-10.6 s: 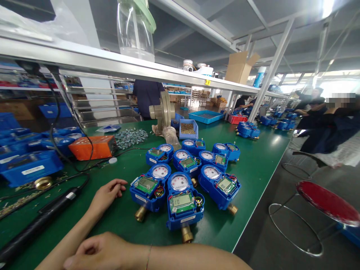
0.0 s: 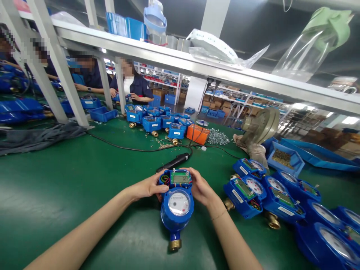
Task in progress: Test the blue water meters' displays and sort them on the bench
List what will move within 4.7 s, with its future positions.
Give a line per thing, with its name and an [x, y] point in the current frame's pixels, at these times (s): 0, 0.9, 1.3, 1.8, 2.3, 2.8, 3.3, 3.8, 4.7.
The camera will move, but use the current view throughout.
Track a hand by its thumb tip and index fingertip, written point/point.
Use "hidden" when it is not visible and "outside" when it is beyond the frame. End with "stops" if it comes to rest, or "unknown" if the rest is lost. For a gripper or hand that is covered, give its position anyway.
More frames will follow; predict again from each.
right hand: [191, 167]/[181, 169] [188, 170]/[180, 170] [188, 171]/[180, 170] [188, 171]/[180, 170] [188, 170]/[180, 170] [188, 170]/[180, 170] [188, 170]/[180, 170] [188, 170]/[180, 170] [188, 181]/[184, 171]

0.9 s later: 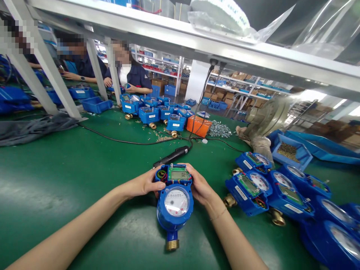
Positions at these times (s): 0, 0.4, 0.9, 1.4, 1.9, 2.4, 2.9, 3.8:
right hand: [187, 166]/[178, 165] [187, 166]/[178, 166] [187, 166]/[178, 166] [187, 166]/[178, 166] [187, 166]/[178, 165] [187, 166]/[178, 166] [187, 166]/[178, 165] [187, 178]/[183, 166]

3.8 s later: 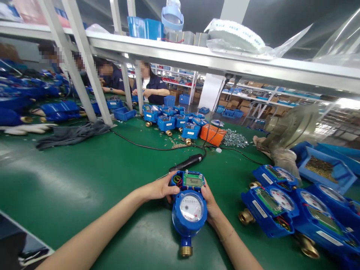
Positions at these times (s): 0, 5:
left hand: [181, 190]/[184, 175] [207, 198]/[209, 194]
right hand: [202, 187]/[197, 174] [203, 208]/[203, 202]

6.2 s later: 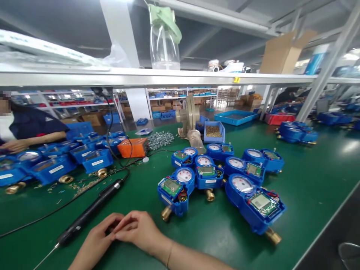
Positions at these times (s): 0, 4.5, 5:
left hand: [124, 228]/[127, 222] [118, 241]/[139, 239] [114, 246]/[139, 241]

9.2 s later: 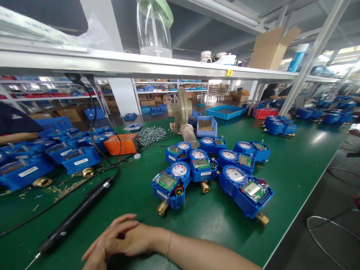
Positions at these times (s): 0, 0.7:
right hand: [100, 252]/[86, 265] [112, 234]/[107, 237]

